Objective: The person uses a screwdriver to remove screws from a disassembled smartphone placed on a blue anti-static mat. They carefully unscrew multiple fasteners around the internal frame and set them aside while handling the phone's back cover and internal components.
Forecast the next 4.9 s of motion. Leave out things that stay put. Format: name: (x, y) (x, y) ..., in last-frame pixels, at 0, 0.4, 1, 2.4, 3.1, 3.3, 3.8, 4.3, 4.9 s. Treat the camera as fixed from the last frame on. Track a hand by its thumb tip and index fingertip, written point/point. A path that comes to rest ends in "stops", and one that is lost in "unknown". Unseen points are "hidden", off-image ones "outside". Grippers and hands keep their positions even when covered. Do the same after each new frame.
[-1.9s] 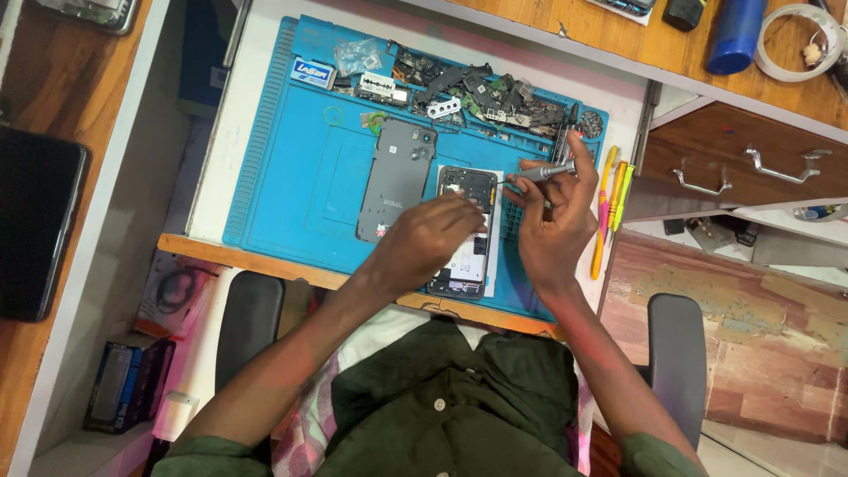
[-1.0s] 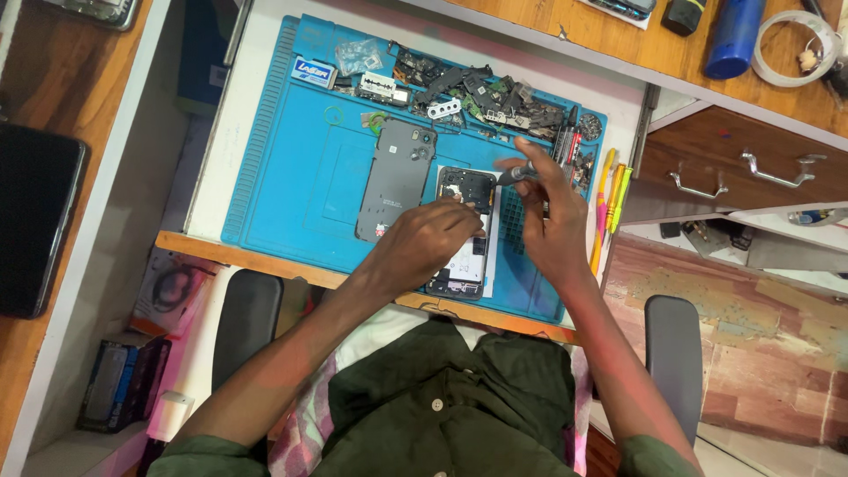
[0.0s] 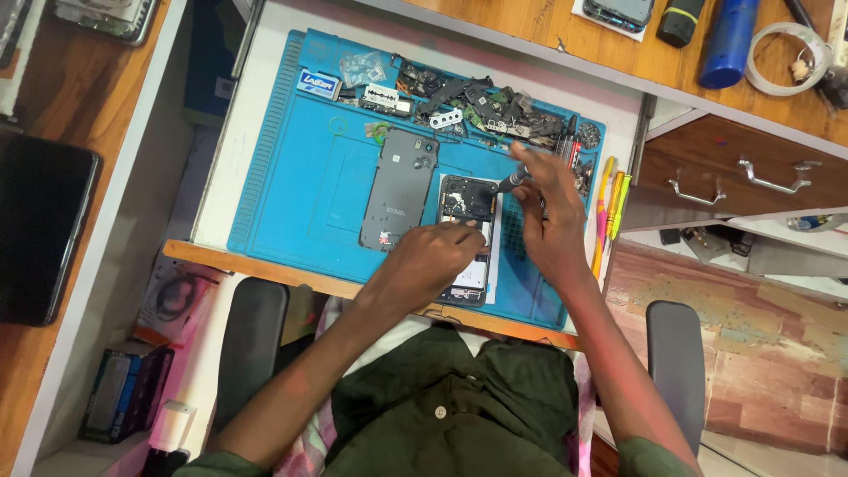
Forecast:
silver precision screwdriver: (514, 179) (520, 182) (523, 201) (527, 203) (541, 203) stops
left hand: (463, 256)/(473, 247) (465, 237)/(469, 227) (465, 228)/(467, 213) (464, 228)/(467, 214) (473, 252)/(478, 238) (476, 248)/(477, 238) (477, 248)/(476, 239) (473, 247)/(481, 233) (474, 247)/(485, 227)
right hand: (524, 187)/(518, 144) (508, 192)/(526, 151) (503, 212)/(557, 161) (508, 214)/(565, 161) (529, 209)/(574, 172) stops

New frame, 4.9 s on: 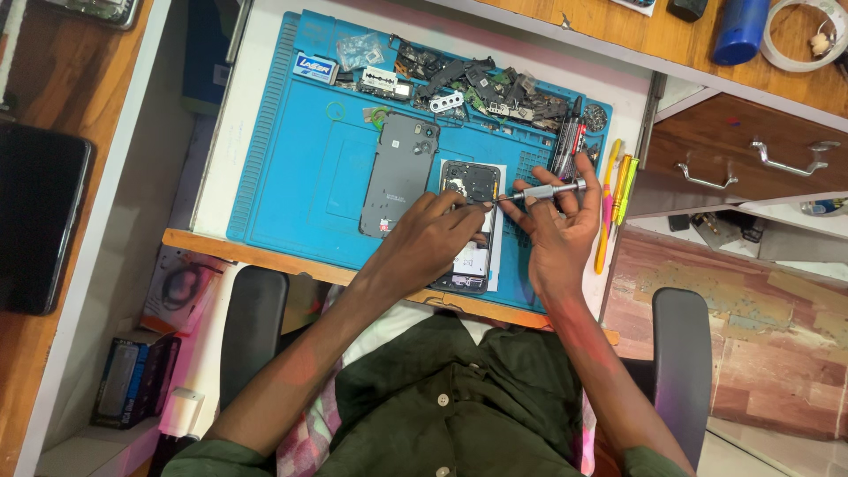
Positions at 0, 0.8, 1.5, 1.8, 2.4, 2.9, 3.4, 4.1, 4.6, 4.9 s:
silver precision screwdriver: (543, 192) (544, 191) (535, 194) (519, 190) (514, 196) (510, 191) (506, 190) (516, 190) (469, 224) (458, 230)
left hand: (472, 236)/(483, 215) (472, 236)/(481, 218) (466, 234)/(480, 215) (438, 205)/(449, 202) (355, 128)/(356, 131) (370, 143)/(370, 139) (393, 153)/(390, 151) (428, 229)/(433, 230) (399, 161)/(395, 160) (399, 162)/(392, 159)
right hand: (535, 198)/(580, 157) (531, 199)/(581, 155) (517, 208)/(572, 154) (520, 199)/(526, 156) (530, 203)/(514, 160) (527, 199)/(507, 159) (520, 202)/(500, 162) (527, 198)/(529, 154) (470, 239)/(478, 179) (462, 244)/(459, 186)

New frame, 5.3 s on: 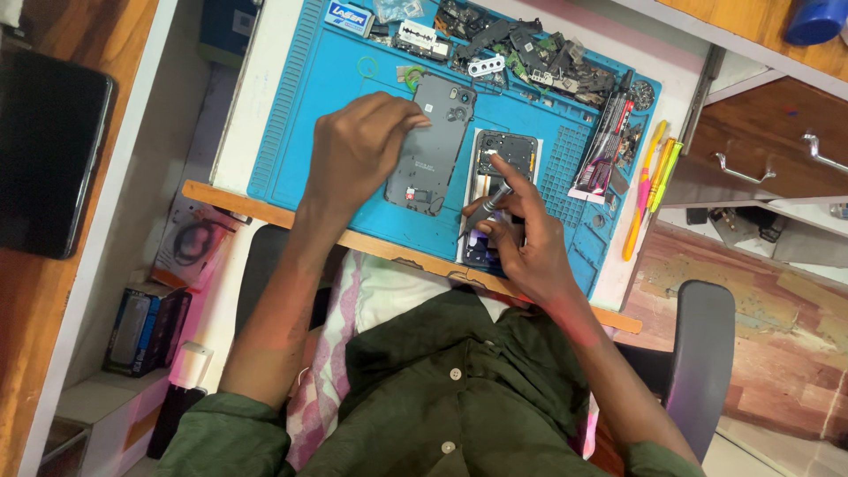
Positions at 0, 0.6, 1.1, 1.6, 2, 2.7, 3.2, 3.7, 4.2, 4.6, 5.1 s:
silver precision screwdriver: (490, 205) (558, 169) (562, 157) (563, 161) (589, 165) (566, 162) (560, 162) (530, 162) (532, 165) (537, 157) (530, 161)
left hand: (421, 118)/(414, 115) (416, 112)/(407, 110) (415, 129)/(423, 122) (443, 168)/(442, 160) (483, 210)/(487, 193) (473, 205)/(488, 186) (472, 202)/(487, 188) (442, 187)/(454, 177) (454, 188)/(450, 184) (456, 191)/(458, 185) (472, 192)/(460, 185)
right hand: (485, 221)/(496, 158) (552, 176)/(592, 129) (547, 164)/(601, 122) (543, 172)/(605, 127) (578, 162)/(629, 137) (549, 163)/(614, 128) (539, 164)/(608, 120) (524, 173)/(535, 132) (544, 178)/(530, 137) (532, 169)/(545, 123) (529, 170)/(539, 128)

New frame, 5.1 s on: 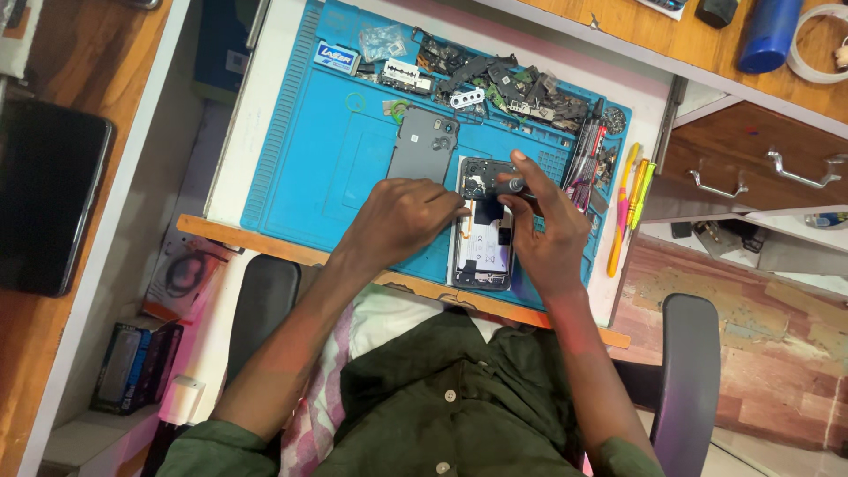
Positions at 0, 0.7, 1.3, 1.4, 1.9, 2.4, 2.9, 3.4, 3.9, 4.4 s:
silver precision screwdriver: (514, 184) (525, 189) (522, 189) (527, 186) (512, 176) (501, 177) (486, 182) stops
left hand: (462, 214)/(450, 208) (465, 212)/(460, 202) (461, 211)/(458, 202) (459, 209)/(449, 202) (449, 205)/(437, 199) (448, 205)/(435, 200) (447, 198)/(435, 194) (448, 195)/(442, 184) (437, 189)/(434, 188) (435, 177)/(437, 172)
right hand: (514, 192)/(519, 154) (508, 197)/(570, 152) (503, 198)/(566, 151) (509, 193)/(572, 150) (500, 186)/(543, 136) (489, 186)/(523, 136) (482, 189)/(481, 154) (508, 203)/(478, 153) (495, 192)/(481, 149) (481, 194)/(480, 151)

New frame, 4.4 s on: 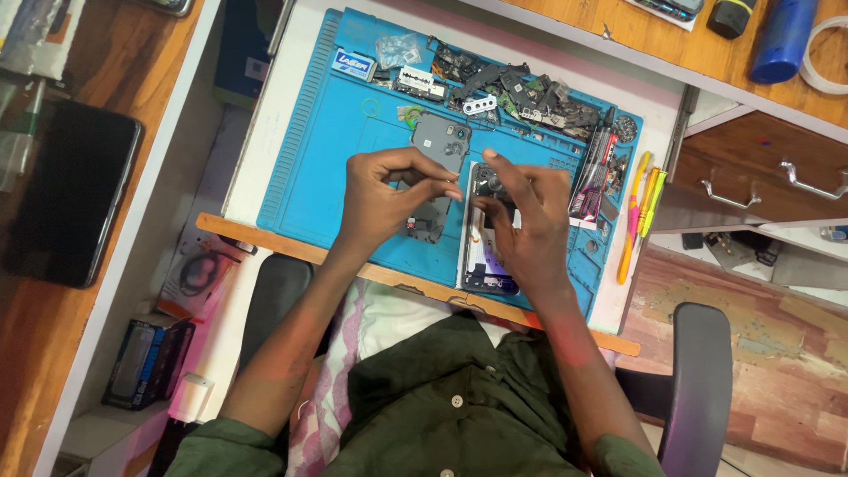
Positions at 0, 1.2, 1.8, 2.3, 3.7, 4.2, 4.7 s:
silver precision screwdriver: (493, 186) (535, 215) (529, 221) (532, 219) (547, 166) (513, 166) (517, 165)
left hand: (446, 180)/(448, 176) (479, 225)/(468, 214) (481, 224)/(469, 211) (478, 222)/(470, 209) (468, 213)/(462, 209) (457, 207)/(465, 202) (455, 212)/(457, 206)
right hand: (491, 198)/(492, 155) (519, 220)/(585, 182) (509, 227)/(576, 195) (514, 226)/(583, 191) (527, 170)/(591, 131) (523, 182)/(524, 132) (510, 177)/(528, 127)

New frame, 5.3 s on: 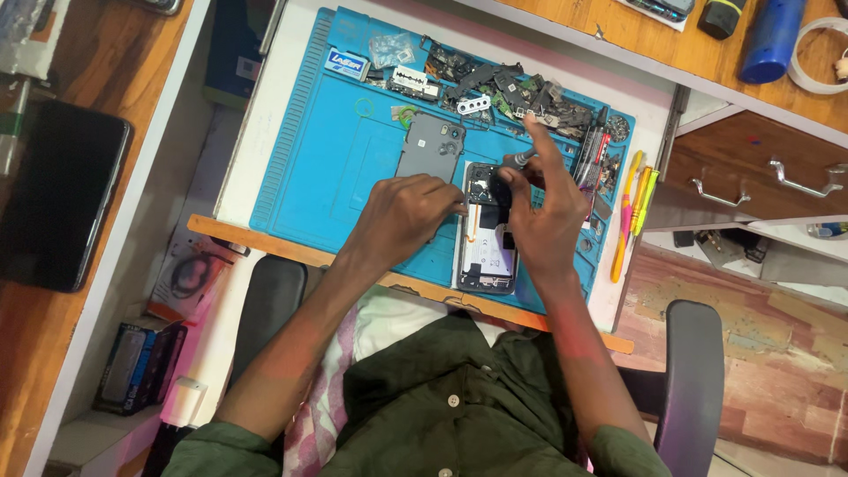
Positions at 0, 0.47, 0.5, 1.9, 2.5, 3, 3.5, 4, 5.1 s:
silver precision screwdriver: (519, 160) (524, 192) (522, 192) (519, 193) (530, 164) (519, 161) (518, 161) (510, 164) (491, 164)
left hand: (458, 207)/(452, 204) (465, 209)/(457, 199) (465, 209)/(457, 199) (464, 207)/(455, 200) (451, 200)/(451, 194) (450, 200)/(448, 195) (439, 203)/(454, 188) (443, 200)/(449, 192) (451, 198)/(440, 194)
right hand: (509, 169)/(533, 118) (510, 198)/(572, 158) (507, 200)/(570, 160) (506, 202)/(563, 159) (516, 169)/(572, 127) (507, 165)/(561, 122) (509, 169)/(552, 123) (505, 173)/(540, 125) (497, 175)/(491, 132)

